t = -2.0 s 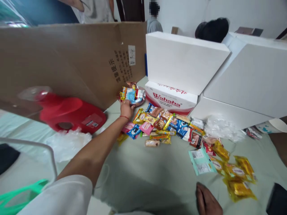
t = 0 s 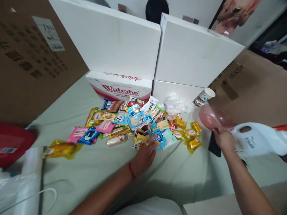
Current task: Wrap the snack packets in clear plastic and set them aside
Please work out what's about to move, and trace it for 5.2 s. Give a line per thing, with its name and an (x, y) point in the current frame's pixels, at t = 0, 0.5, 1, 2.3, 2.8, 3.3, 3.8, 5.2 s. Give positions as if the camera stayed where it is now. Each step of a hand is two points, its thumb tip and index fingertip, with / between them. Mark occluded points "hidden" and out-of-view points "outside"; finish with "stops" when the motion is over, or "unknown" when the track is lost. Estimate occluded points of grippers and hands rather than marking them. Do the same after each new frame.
pink translucent plastic bowl: (213, 118) (204, 104) stops
yellow wrapped cake packet: (63, 149) (63, 149) (72, 142) hidden (112, 135) stops
clear plastic wrap sheet: hidden hidden hidden hidden (184, 110) (173, 122) (151, 153) (142, 166)
left hand: (156, 151)/(160, 148) (113, 175)/(117, 169) (97, 128)/(94, 125) (109, 129)/(104, 125) (125, 183)/(115, 203) (120, 178)/(120, 186) (148, 170)/(146, 146) (137, 162)/(136, 160)
right hand: (215, 129)/(214, 130) (204, 107)/(205, 108) (187, 130)/(187, 125) (143, 160)/(137, 157) (182, 114)/(185, 110) (176, 122)/(178, 122) (156, 152)/(160, 152) (152, 152)/(153, 150)

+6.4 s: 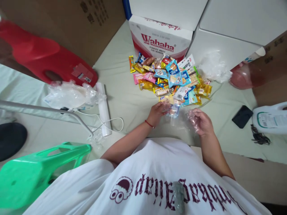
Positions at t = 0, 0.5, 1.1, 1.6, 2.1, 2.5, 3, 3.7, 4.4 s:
clear plastic wrap sheet: (182, 118) (185, 118) (182, 121) (176, 128) (184, 125) (184, 124) (198, 126) (195, 130) hidden
left hand: (168, 104)/(166, 108) (166, 104)/(163, 109) (161, 103)/(160, 105) (170, 117)/(166, 119) (160, 106)/(158, 109) (158, 103)/(157, 101) (181, 129)/(176, 129) (175, 126)/(171, 114) unknown
right hand: (193, 114)/(193, 114) (204, 116)/(206, 117) (174, 118)/(173, 119) (177, 120)/(178, 121) (205, 117)/(207, 120) (202, 115)/(203, 117) (207, 111)/(206, 112) (217, 124)/(215, 120) unknown

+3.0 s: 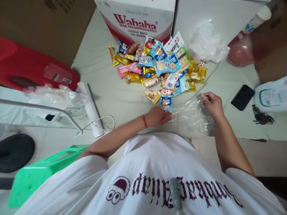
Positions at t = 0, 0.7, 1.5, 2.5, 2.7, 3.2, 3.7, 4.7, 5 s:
clear plastic wrap sheet: (192, 115) (189, 120) hidden (178, 118) stops
blue biscuit packet: (166, 103) (166, 103) (166, 103) (166, 103) (161, 106) (167, 86) (172, 107) stops
blue biscuit packet: (174, 62) (174, 62) (174, 62) (174, 62) (174, 62) (174, 62) (174, 62) (183, 51) (174, 106)
left hand: (174, 120)/(170, 121) (168, 117)/(164, 106) unknown
right hand: (202, 97)/(201, 98) (212, 110)/(210, 106) unknown

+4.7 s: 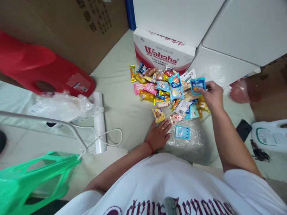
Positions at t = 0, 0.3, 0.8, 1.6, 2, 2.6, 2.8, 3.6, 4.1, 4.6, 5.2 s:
clear plastic wrap sheet: (187, 140) (187, 140) (187, 140) (187, 140) (187, 140) (187, 140) (184, 140) (184, 129) (189, 132) (190, 132) (185, 133)
blue biscuit packet: (198, 86) (184, 131) (182, 133) (182, 133) (182, 133) (182, 133) (182, 133) (182, 133) (186, 131) (184, 130) (179, 133)
blue biscuit packet: (175, 81) (175, 81) (175, 81) (186, 132) (180, 131) (187, 136) (187, 136) (187, 136) (188, 132) (185, 130) (181, 133)
left hand: (171, 134)/(172, 124) (171, 134)/(173, 124) (171, 134)/(173, 124) (171, 133)/(173, 124) (171, 133)/(173, 124) (165, 133)/(170, 126) (157, 148)/(170, 142) (161, 122)/(160, 123) (177, 137)/(183, 133) (175, 134)/(180, 133) (175, 127)/(178, 124)
right hand: (197, 87)/(199, 88) (191, 131)/(188, 129) (197, 100)/(195, 100) (193, 133)/(192, 135) (180, 137)/(178, 124) (194, 147)/(190, 138) (192, 165)/(188, 152) (198, 127)/(197, 126) (186, 120)/(185, 118) (184, 138)/(177, 135) (183, 139)/(183, 127)

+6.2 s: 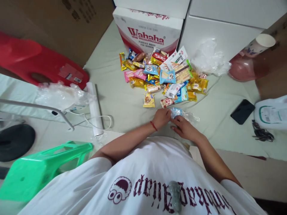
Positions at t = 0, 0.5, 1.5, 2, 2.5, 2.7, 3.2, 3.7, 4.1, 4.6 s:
clear plastic wrap sheet: (182, 115) (178, 116) (206, 104) (220, 84) (233, 66) (237, 68) stops
clear plastic wrap sheet: hidden hidden hidden hidden hidden (220, 68) (187, 96) (171, 103) (166, 107) (168, 106)
blue biscuit packet: (177, 113) (177, 116) (206, 103) (221, 84) (233, 66) (237, 68) stops
blue biscuit packet: (177, 113) (177, 116) (206, 103) (221, 84) (233, 66) (237, 68) stops
blue biscuit packet: (177, 113) (177, 116) (206, 103) (221, 84) (233, 66) (237, 68) stops
left hand: (170, 112)/(171, 117) (173, 115)/(168, 110) (142, 116)/(144, 115) (138, 119)/(139, 119) (139, 119)/(140, 120) (139, 120)/(140, 120) (151, 105)/(153, 107) (170, 105)/(166, 105) (154, 99)/(153, 103) (159, 103)/(154, 104)
right hand: (173, 128)/(168, 123) (188, 117)/(187, 117) (216, 106)/(214, 104) unknown

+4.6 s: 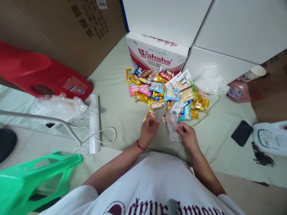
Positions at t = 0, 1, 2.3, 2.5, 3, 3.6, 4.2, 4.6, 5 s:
clear plastic wrap sheet: (173, 125) (174, 127) (172, 125) (173, 129) (174, 130) (177, 132) (179, 133) (169, 131) (170, 141)
left hand: (164, 122)/(159, 123) (173, 130)/(169, 131) (166, 125)/(162, 127) (166, 128)/(166, 127) (170, 132)/(167, 131) (152, 118)/(149, 120) (157, 123)/(154, 124) (158, 125)/(160, 120) (163, 128)/(162, 129)
right hand: (173, 128)/(175, 130) (180, 130)/(178, 132) (174, 132)/(174, 134) (179, 131)/(180, 133) (175, 132)/(178, 131) (194, 150)/(196, 150) (165, 137)/(168, 131) (166, 132)/(168, 134) (170, 132)/(172, 133)

